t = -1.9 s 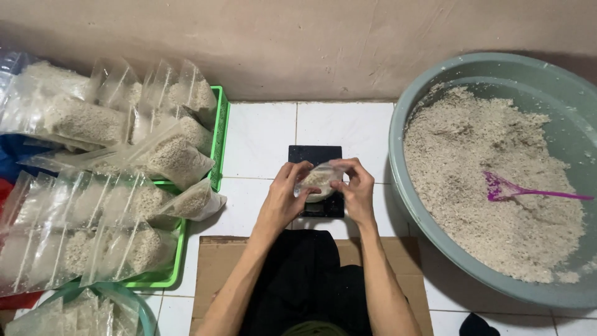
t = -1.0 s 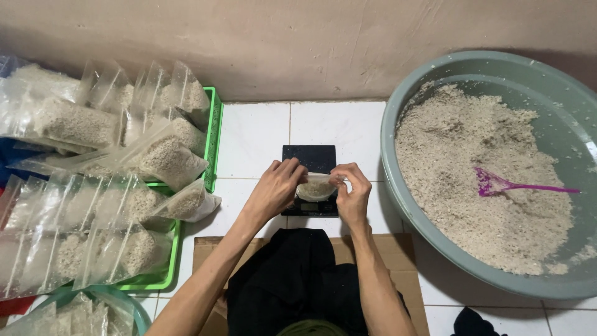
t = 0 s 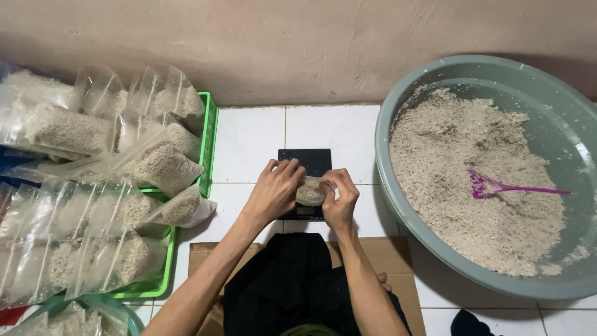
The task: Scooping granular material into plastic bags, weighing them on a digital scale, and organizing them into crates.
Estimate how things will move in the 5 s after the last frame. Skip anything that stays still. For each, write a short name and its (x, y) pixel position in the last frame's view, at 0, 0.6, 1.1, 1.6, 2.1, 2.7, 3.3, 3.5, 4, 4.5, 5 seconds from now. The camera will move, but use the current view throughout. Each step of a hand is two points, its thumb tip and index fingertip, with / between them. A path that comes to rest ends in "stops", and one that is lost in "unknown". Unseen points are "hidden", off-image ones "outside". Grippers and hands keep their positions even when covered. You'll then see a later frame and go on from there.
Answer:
clear zip bag of granules: (311, 191) (317, 192) (321, 190) (311, 189) (312, 189) (310, 184) (77, 110) (47, 107) (84, 120) (90, 131) (109, 134)
left hand: (290, 182)/(298, 177) (305, 182)/(309, 177) (302, 180)/(312, 173) (295, 181)/(298, 175) (294, 183)/(297, 174) (293, 180)/(289, 163) outside outside (19, 132)/(13, 123) (32, 128)/(11, 127) (36, 124)/(13, 94)
right hand: (327, 182)/(319, 188) (327, 181)/(319, 188) (330, 180)/(328, 185) (321, 177)/(321, 185) (324, 174)/(327, 178) (325, 187)/(323, 171) (301, 197)/(300, 188) stops

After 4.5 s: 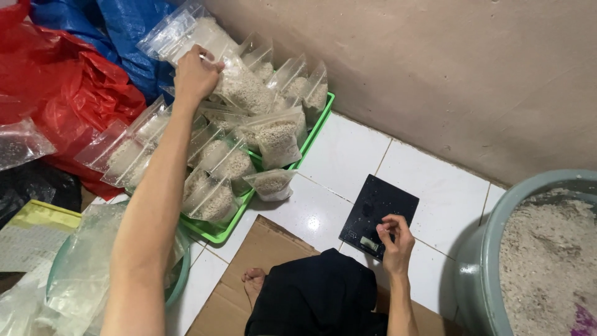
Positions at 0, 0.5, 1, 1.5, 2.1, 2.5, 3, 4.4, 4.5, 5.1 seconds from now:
left hand: (222, 66)/(209, 59) (249, 69)/(255, 44) (496, 213)/(501, 213) outside outside outside outside (156, 245)/(133, 230) (134, 252)/(94, 238) (102, 269)/(34, 252)
right hand: (378, 227)/(381, 222) (380, 226)/(384, 223) (526, 244)/(526, 243) outside outside outside outside (358, 227)/(356, 214) stops

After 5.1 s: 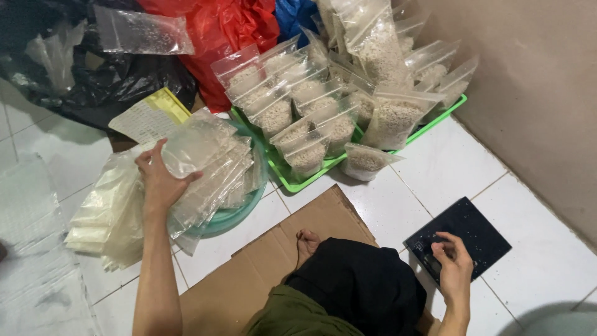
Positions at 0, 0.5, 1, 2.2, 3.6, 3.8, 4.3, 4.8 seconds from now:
clear plastic zip bag: (193, 149) (180, 138) (310, 157) (527, 314) outside outside outside outside
left hand: (202, 175)/(164, 140) (212, 155)/(147, 108) (317, 211)/(280, 114) outside/(583, 331) outside outside outside outside
right hand: (435, 247)/(436, 236) (436, 250)/(436, 241) (436, 254)/(438, 245) outside/(528, 313) outside outside outside outside

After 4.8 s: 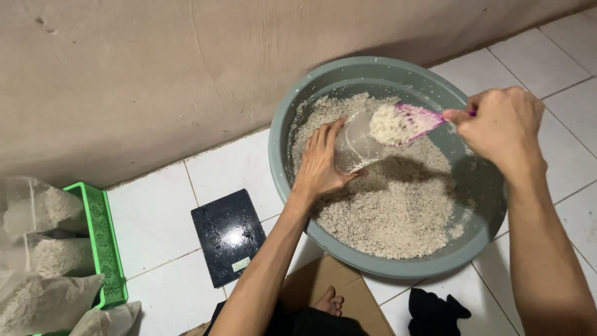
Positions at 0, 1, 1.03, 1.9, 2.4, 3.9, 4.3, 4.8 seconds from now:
clear plastic zip bag: (356, 145) (354, 140) (355, 141) (347, 138) stops
purple plastic scoop: (422, 120) (385, 120) (386, 125) (423, 117) (364, 118) (409, 110) (374, 115) (392, 200)
left hand: (365, 177)/(344, 116) (352, 167)/(341, 116) (352, 168)/(341, 116) (361, 162)/(336, 112) (352, 159)/(335, 112) (360, 157)/(333, 109) (356, 154)/(334, 108) (351, 155)/(335, 108)
right hand: (442, 113)/(469, 128) (399, 122)/(412, 122) (395, 125)/(408, 124) (444, 109)/(453, 118) (386, 116)/(401, 114) (436, 103)/(447, 117) (408, 129)/(416, 119) (404, 200)/(419, 197)

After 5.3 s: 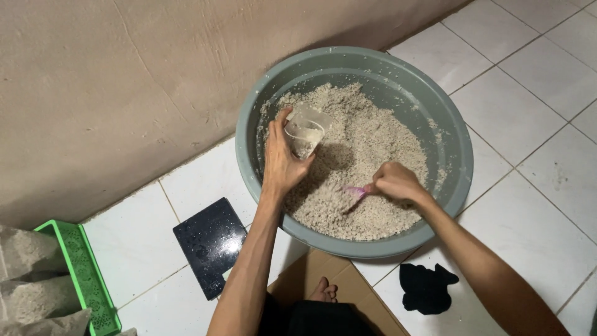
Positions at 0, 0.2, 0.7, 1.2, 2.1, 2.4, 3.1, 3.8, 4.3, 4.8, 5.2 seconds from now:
clear plastic zip bag: (305, 133) (307, 134) (307, 137) (307, 134) (310, 133) (311, 135) (307, 140) (305, 136) (299, 132) (318, 116) (317, 127)
purple plastic scoop: (357, 194) (368, 169) (358, 103) (321, 112) (358, 188) (378, 146) (316, 126) (350, 115) (364, 151) stops
left hand: (317, 153)/(294, 106) (318, 155)/(296, 108) (320, 158)/(296, 111) (318, 159)/(292, 107) (322, 153)/(295, 108) (324, 157)/(298, 109) (319, 161)/(289, 112) (317, 158)/(289, 112) (311, 147)/(290, 109) (339, 130)/(308, 81) (326, 145)/(285, 90)
right hand: (371, 191)/(376, 195) (391, 172)/(391, 172) (381, 100)/(394, 109) (354, 120)/(363, 111) (377, 183)/(385, 187) (399, 139)/(414, 150) (336, 114)/(356, 119) (374, 102)/(388, 104) (335, 171)/(328, 140) (304, 170)/(313, 141) (313, 160)/(330, 154)

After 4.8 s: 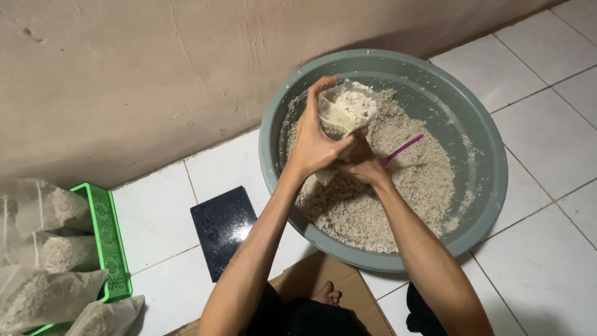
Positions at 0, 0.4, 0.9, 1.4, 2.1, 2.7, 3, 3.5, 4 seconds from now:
clear plastic zip bag: (344, 114) (341, 124) (338, 130) (350, 123) (334, 115) (354, 113) (349, 113) (352, 106) (352, 103)
left hand: (362, 131)/(337, 77) (346, 144)/(314, 84) (307, 141)/(309, 136) (301, 137)/(304, 128) (339, 164)/(320, 118) (334, 154)/(325, 120) (332, 154)/(322, 121) (330, 97)/(301, 78) (326, 95)/(306, 78)
right hand: (322, 166)/(336, 138) (333, 158)/(351, 154) (316, 162)/(337, 131) (330, 159)/(344, 130) (320, 159)/(338, 112) (326, 157)/(342, 118) (327, 153)/(349, 116) (338, 142)/(345, 129) (335, 148)/(348, 132)

